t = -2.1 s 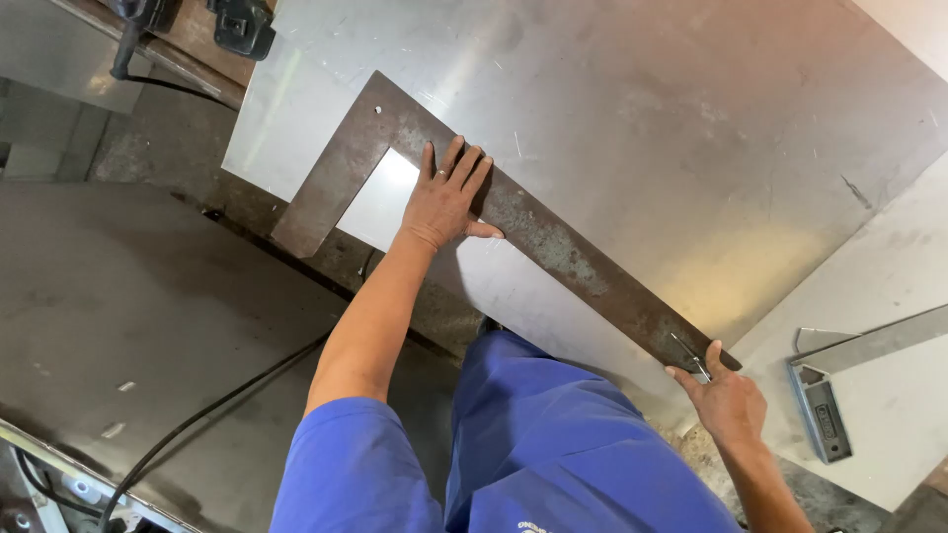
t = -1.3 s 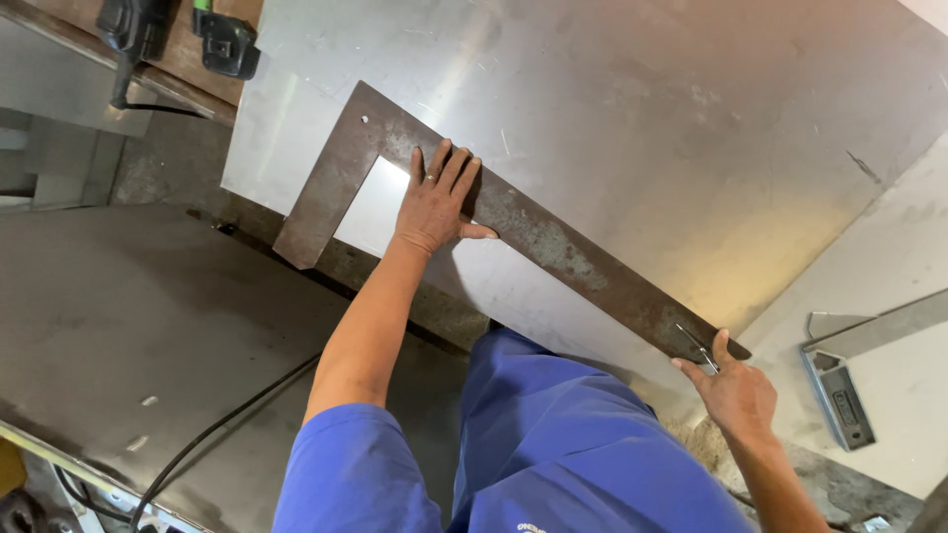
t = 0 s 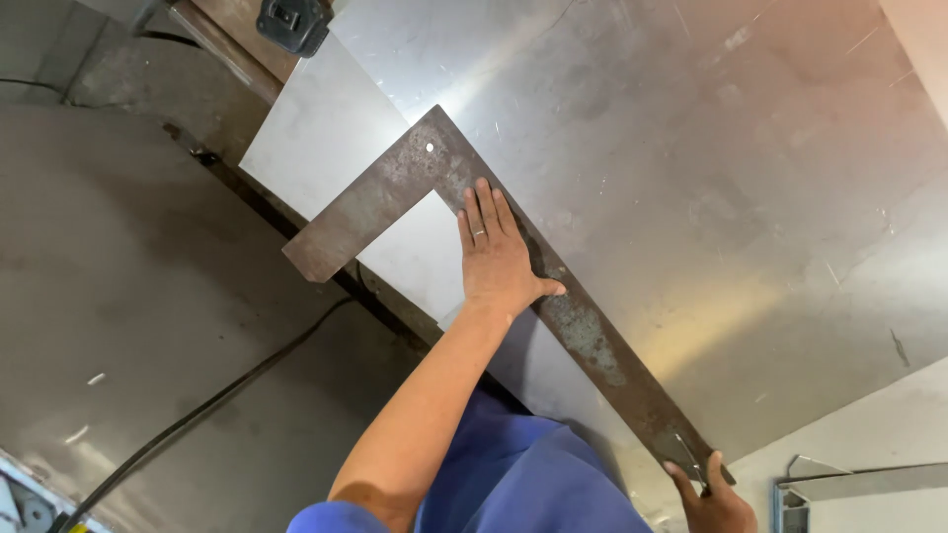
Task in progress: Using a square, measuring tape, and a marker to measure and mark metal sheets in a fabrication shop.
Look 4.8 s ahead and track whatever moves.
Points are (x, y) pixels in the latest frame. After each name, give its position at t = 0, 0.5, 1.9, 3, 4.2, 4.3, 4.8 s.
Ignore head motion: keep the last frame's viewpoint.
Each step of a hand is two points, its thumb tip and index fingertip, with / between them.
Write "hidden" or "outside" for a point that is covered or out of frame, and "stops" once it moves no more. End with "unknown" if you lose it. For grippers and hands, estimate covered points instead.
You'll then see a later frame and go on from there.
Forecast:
large rusty L-shaped steel square: (545, 266) (541, 273) (547, 275) (595, 339) (579, 331) (573, 325) (535, 303)
thin metal scriber with loop handle: (692, 459) (533, 198) (636, 375) (616, 313) (730, 460) (714, 451) (693, 458)
left hand: (563, 296)/(491, 193) (560, 297)/(489, 193) (568, 300)/(499, 195) (698, 450)/(630, 376) (582, 322)/(525, 311) (576, 302)/(524, 277) (539, 286)/(511, 243)
right hand: (674, 471)/(716, 454) (553, 224)/(537, 190) (662, 412)/(641, 372) (642, 331)/(623, 315) (694, 485)/(741, 448) (667, 476)/(729, 440) (641, 476)/(696, 451)

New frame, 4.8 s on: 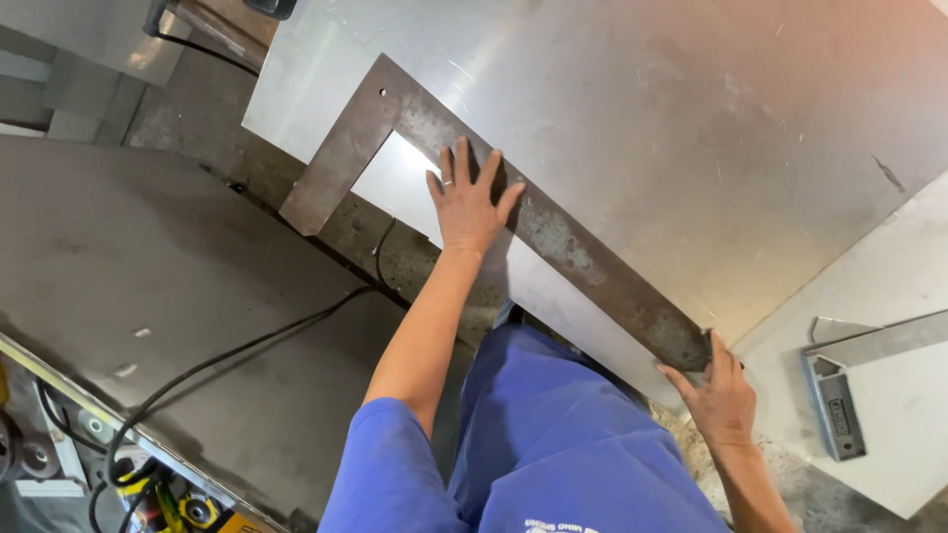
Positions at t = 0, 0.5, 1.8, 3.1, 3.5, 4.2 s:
large rusty L-shaped steel square: (521, 207) (513, 198) (561, 217) (599, 245) (516, 191) (519, 182)
thin metal scriber with loop handle: (711, 341) (719, 342) (749, 374) (751, 364) (735, 352) (700, 352)
left hand: (519, 183)/(487, 150) (451, 115)/(418, 131) (483, 204)/(479, 117) unknown
right hand: (662, 370)/(714, 334) (661, 364)/(722, 338) (675, 368)/(730, 336) (743, 369)/(746, 361) (676, 362)/(727, 337) (669, 359)/(711, 337)

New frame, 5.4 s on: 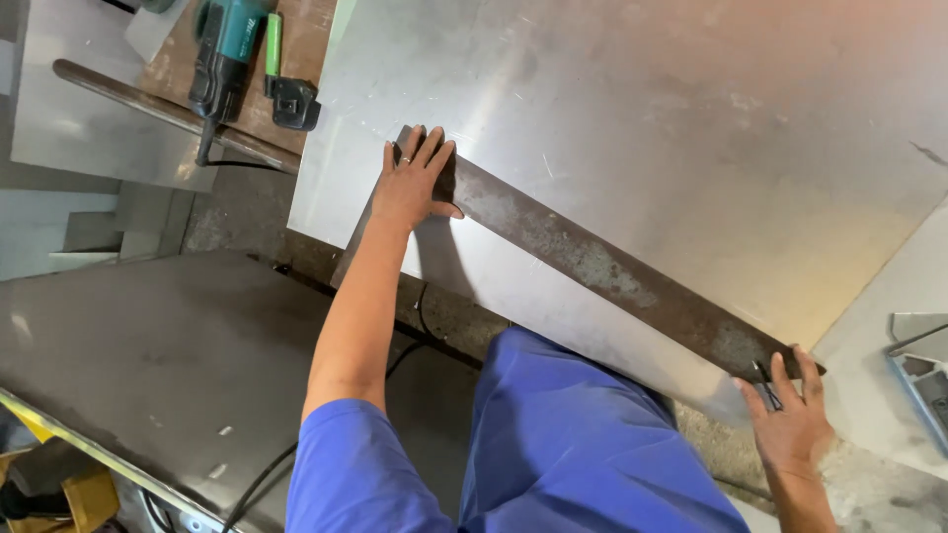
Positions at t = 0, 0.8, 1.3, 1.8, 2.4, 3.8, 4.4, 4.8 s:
thin metal scriber with loop handle: (767, 386) (761, 391) (762, 391) (759, 390) (754, 382) (759, 356) (755, 359) (755, 363)
right hand: (740, 384)/(776, 362) (736, 387)/(776, 366) (737, 385)/(775, 366) (736, 387)/(772, 364) (737, 378)/(774, 355) (732, 374)/(782, 339) (727, 379)/(772, 347) (724, 381)/(776, 349)

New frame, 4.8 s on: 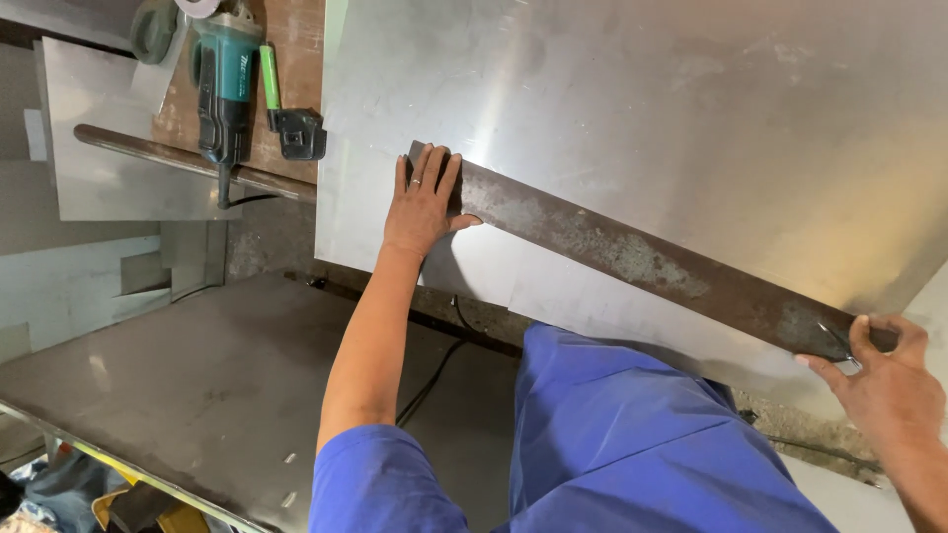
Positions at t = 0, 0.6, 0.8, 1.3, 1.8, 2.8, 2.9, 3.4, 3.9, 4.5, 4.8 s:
large rusty L-shaped steel square: (595, 240) (592, 234) (592, 237) (582, 231) (618, 238) (585, 234) (578, 228) (567, 229) (566, 221) (601, 231) (589, 232)
thin metal scriber with loop handle: (838, 345) (842, 347) (843, 346) (830, 335) (828, 331) (840, 357) (844, 340) (487, 157) (461, 148) (799, 281) (730, 229)
left hand: (478, 226)/(455, 153) (479, 227)/(459, 155) (477, 227)/(457, 156) (543, 237)/(473, 164) (657, 255)/(549, 206) (671, 266)/(553, 213) (671, 269)/(555, 213) (659, 267)/(556, 213) (659, 262)/(560, 209) (676, 261)/(562, 207) (672, 262)/(553, 209)
right hand: (803, 368)/(862, 327) (807, 370)/(865, 332) (806, 368)/(862, 334) (800, 360)/(856, 317) (803, 356)/(858, 314) (811, 358)/(860, 312) (822, 353)/(863, 305) (510, 163)/(484, 150) (479, 147)/(457, 143) (858, 308)/(800, 274) (758, 243)/(730, 226)

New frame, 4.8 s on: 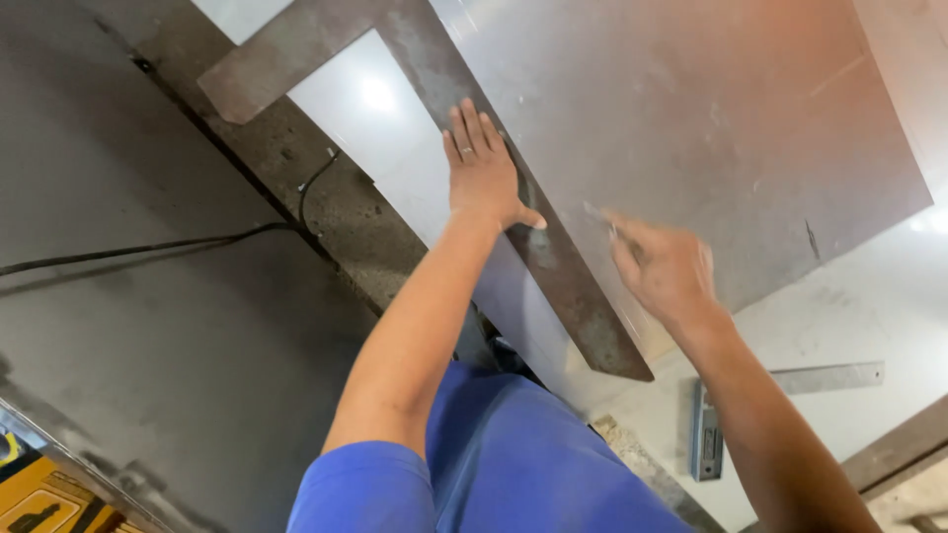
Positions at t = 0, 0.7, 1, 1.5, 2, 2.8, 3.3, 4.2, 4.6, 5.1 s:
large rusty L-shaped steel square: (492, 160) (468, 137) (481, 151) (521, 203) (529, 226) (522, 228) (491, 187) (483, 192) (533, 158) (773, 90)
thin metal scriber with loop handle: (604, 218) (435, 3) (529, 160) (630, 285) (567, 235) (639, 358) (663, 321) (578, 305) (641, 318) (730, 273)
left hand: (541, 230)/(475, 117) (529, 226)/(472, 124) (535, 233)/(478, 126) (545, 251)/(483, 164) (633, 367)/(577, 283) (632, 373)/(574, 287) (579, 338)/(557, 324) (404, 292)/(388, 293) (314, 199)/(313, 194) outside
right hand: (617, 240)/(606, 215) outside (539, 173)/(514, 151) (654, 330)/(644, 301) (592, 265)/(578, 245) (678, 405)/(659, 383) (650, 354)/(654, 342) (559, 318)/(574, 332) (627, 317)/(615, 341) (716, 234)/(690, 260)

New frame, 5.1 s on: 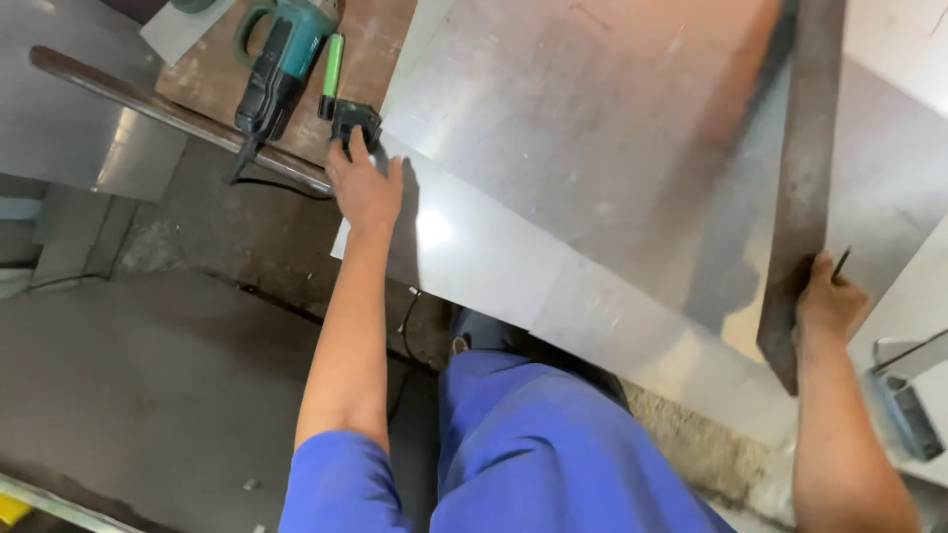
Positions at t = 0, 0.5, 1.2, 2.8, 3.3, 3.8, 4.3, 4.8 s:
large rusty L-shaped steel square: (810, 126) (792, 164) (843, 225) stops
thin metal scriber with loop handle: (841, 265) (812, 255) (817, 282) stops
black tape measure with yellow blade: (355, 126) (359, 124) (572, 413) (654, 374) (660, 380) (556, 334) (546, 311) (541, 312)
left hand: (394, 164)/(353, 136) (366, 132)/(345, 101) (598, 431)/(591, 419) unknown
right hand: (824, 252)/(809, 279) (757, 262)/(769, 251) (584, 422)/(574, 422) (763, 435)/(766, 435) (766, 437)/(764, 438) (757, 434)/(754, 434) (770, 440)/(771, 439) (774, 433)/(775, 430)

